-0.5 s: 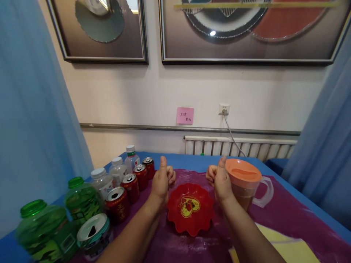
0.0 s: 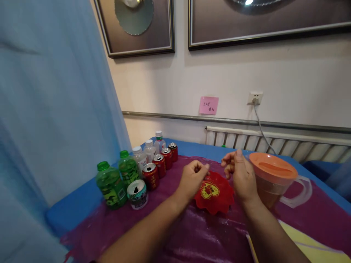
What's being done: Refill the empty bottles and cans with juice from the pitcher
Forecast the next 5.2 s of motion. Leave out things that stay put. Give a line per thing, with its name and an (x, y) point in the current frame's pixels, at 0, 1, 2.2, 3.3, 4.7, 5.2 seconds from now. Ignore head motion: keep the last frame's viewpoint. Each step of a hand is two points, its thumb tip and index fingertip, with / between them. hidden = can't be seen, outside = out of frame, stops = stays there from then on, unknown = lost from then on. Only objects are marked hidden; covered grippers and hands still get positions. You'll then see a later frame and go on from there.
green drink can: (138, 194) (142, 192) (210, 170) (209, 176) (210, 181) (210, 182)
clear pitcher with orange lid: (269, 183) (269, 183) (269, 183) (264, 177) (256, 176) (252, 179)
left hand: (209, 165)/(205, 174) (145, 195)/(142, 183) (211, 179)/(209, 162) (213, 183)/(207, 168) (214, 191)/(209, 171) (215, 192)/(209, 172)
right hand: (239, 150)/(225, 160) (242, 152)/(225, 164) (207, 172)/(211, 148) (302, 168)/(296, 180) (270, 146)/(277, 157) (264, 151)/(271, 161)

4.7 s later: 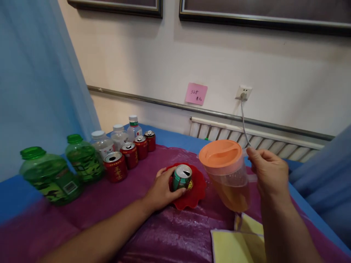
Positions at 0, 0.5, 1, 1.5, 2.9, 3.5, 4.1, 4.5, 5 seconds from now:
clear pitcher with orange lid: (228, 177) (224, 179) (219, 181) (218, 183) (218, 185) (219, 186) stops
left hand: (184, 189)/(182, 168) (184, 191)/(182, 169) (185, 191)/(180, 168) (186, 191)/(179, 168) (185, 192)/(180, 169) (186, 194)/(179, 169) (187, 196)/(183, 173) stops
right hand: (247, 147)/(251, 158) (240, 151)/(245, 161) (235, 154)/(240, 160) (229, 156)/(236, 165) (226, 158)/(235, 168) stops

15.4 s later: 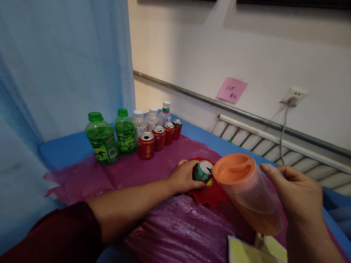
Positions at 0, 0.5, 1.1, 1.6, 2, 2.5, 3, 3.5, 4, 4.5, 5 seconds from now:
green drink can: (203, 172) (203, 173) (203, 172) (203, 172) (203, 172) (203, 171) (203, 171) (205, 169) (207, 171) (210, 172) (212, 171)
clear pitcher with orange lid: (247, 193) (247, 193) (247, 193) (247, 193) (247, 193) (247, 193) (244, 187) (250, 177) (254, 178) (257, 179) (261, 181)
right hand: (260, 165)/(268, 177) (259, 165)/(268, 178) (258, 165)/(267, 178) (259, 165)/(267, 178) (258, 165)/(268, 178) (259, 166)/(268, 178) (269, 163)/(275, 177) (286, 161)/(287, 174) (292, 164)/(292, 175) unknown

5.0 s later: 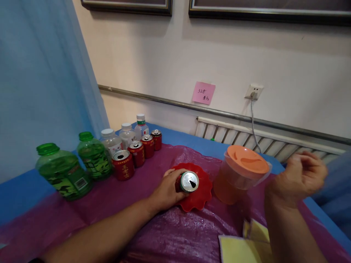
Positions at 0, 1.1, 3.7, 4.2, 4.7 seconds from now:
green drink can: (187, 183) (189, 184) (288, 185) stops
red drink can: (123, 165) (123, 165) (123, 165) (119, 167) (178, 157)
left hand: (188, 194)/(191, 174) (192, 198)/(191, 175) (191, 199)/(193, 180) (181, 186)/(189, 176) unknown
right hand: (295, 158)/(300, 163) (189, 194)/(188, 176) (166, 209)/(158, 192) (105, 173)/(116, 158) (175, 166)/(174, 144)

